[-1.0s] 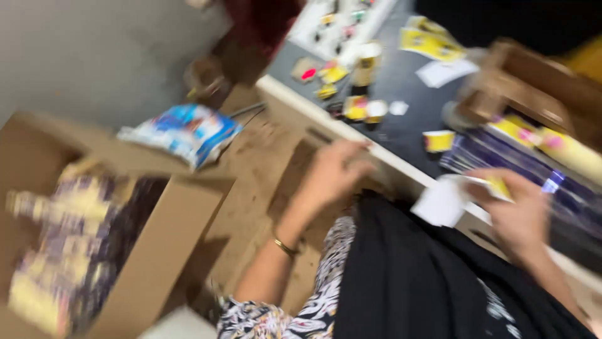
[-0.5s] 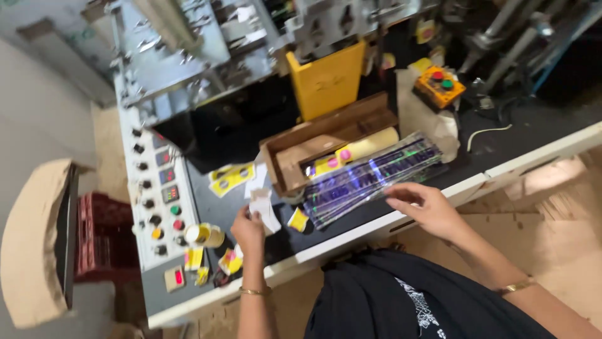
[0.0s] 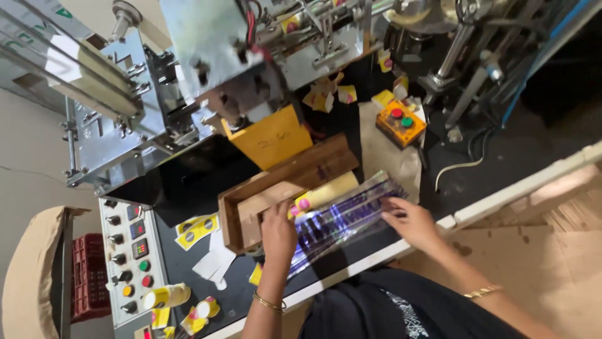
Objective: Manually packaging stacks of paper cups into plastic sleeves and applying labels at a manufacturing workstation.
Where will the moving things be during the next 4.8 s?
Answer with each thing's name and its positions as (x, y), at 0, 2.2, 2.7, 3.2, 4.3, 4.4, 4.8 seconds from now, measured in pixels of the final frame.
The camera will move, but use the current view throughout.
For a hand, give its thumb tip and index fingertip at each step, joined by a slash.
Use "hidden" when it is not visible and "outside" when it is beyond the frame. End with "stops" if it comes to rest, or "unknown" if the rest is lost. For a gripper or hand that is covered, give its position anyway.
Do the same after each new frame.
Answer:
short stack of yellow paper cups: (325, 194) (263, 191) stops
white-backed paper cup blank: hidden outside outside outside (215, 267) (219, 256) (220, 260)
crushed yellow paper cup: (194, 321) (194, 321) (194, 321) (194, 321) (194, 321) (194, 321) (186, 308)
right hand: (384, 215)/(384, 201) outside outside outside (426, 209)/(387, 209) (442, 205)/(430, 207) (381, 223)/(368, 218)

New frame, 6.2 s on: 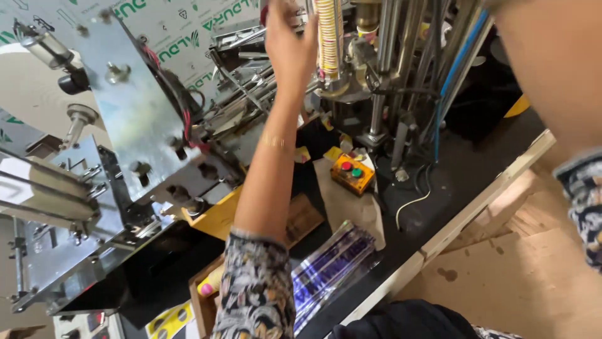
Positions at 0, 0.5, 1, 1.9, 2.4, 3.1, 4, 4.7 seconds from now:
long stack of yellow paper cups: (328, 38) hidden hidden (275, 284) (272, 273) (260, 256) stops
bunch of yellow and pink cup blanks: hidden hidden hidden (235, 123) (235, 123) (226, 122) (302, 242) (296, 268)
left hand: (316, 19)/(296, 5) outside unknown

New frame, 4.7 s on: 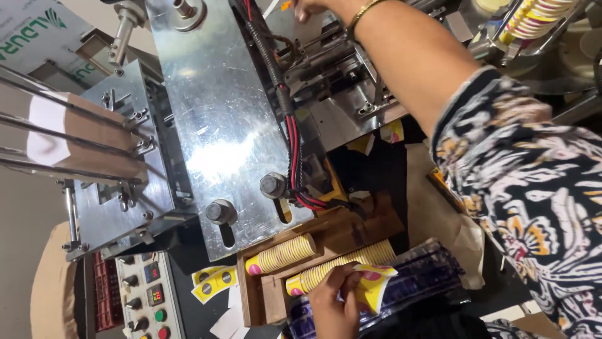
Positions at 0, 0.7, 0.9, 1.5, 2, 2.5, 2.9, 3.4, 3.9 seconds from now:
bunch of yellow and pink cup blanks: (373, 283) (400, 268) (376, 272) (370, 280) (439, 305) (408, 314) (395, 313) stops
left hand: (349, 277)/(353, 268) (382, 271)/(381, 262) (367, 284)/(369, 281) (355, 295)/(357, 286) (389, 290)/(408, 284) (374, 313)/(387, 302) (366, 317)/(371, 304) (371, 317)/(377, 302) (372, 316)/(378, 302)
right hand: (298, 33)/(287, 25) (386, 234)/(369, 224) (320, 131)/(319, 124) (335, 124)/(340, 122) (432, 259)/(416, 247) (287, 126)/(285, 121) (270, 133)/(279, 133) (269, 133)/(274, 138) (286, 125)/(284, 123)

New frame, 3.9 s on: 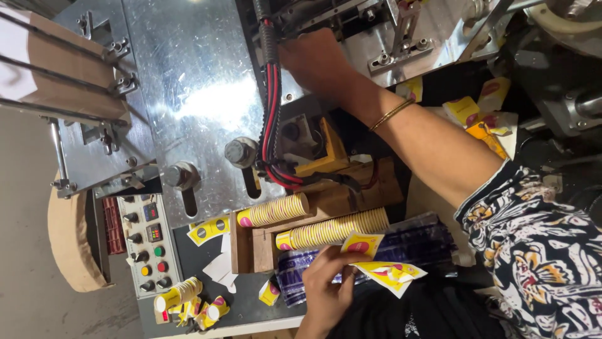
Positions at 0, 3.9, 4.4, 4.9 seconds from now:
bunch of yellow and pink cup blanks: (381, 266) hidden (411, 243) (443, 222)

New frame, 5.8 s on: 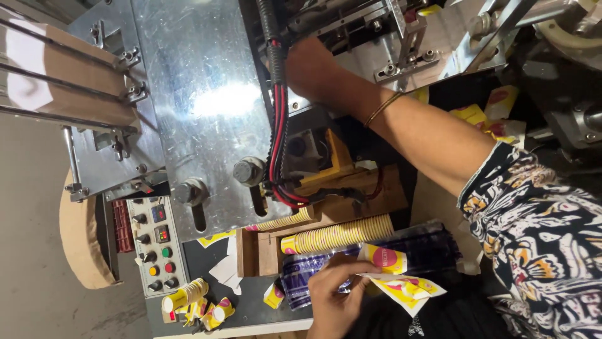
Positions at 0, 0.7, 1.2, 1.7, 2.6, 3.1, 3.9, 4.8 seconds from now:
bunch of yellow and pink cup blanks: (399, 280) (400, 278) (402, 281) (350, 309) (366, 289) (386, 242) (412, 250) (419, 244)
left hand: (369, 274)/(372, 267) (370, 274)/(373, 265) (371, 279)/(372, 270) (330, 301)/(329, 293) (353, 281)/(339, 254) (369, 242)/(356, 217) (395, 247)/(377, 217) (401, 243)/(382, 212)
right hand: (279, 74)/(280, 71) (275, 66)/(286, 70) (313, 59)/(317, 63) (519, 106)/(519, 112) (494, 178)/(520, 160) (427, 233)/(413, 204) (493, 170)/(510, 137) (493, 167)/(512, 135)

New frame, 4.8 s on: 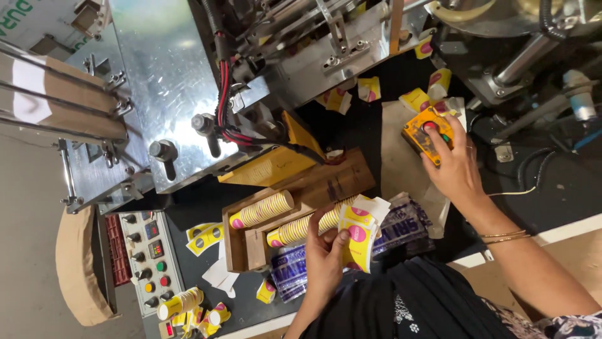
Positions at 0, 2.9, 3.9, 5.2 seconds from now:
bunch of yellow and pink cup blanks: (360, 230) (348, 237) (348, 237) hidden
yellow paper cup blank: hidden hidden (318, 232) (354, 216)
left hand: (347, 232)/(331, 209) (256, 290)/(259, 282) (319, 236)/(323, 213) (351, 235)/(365, 208)

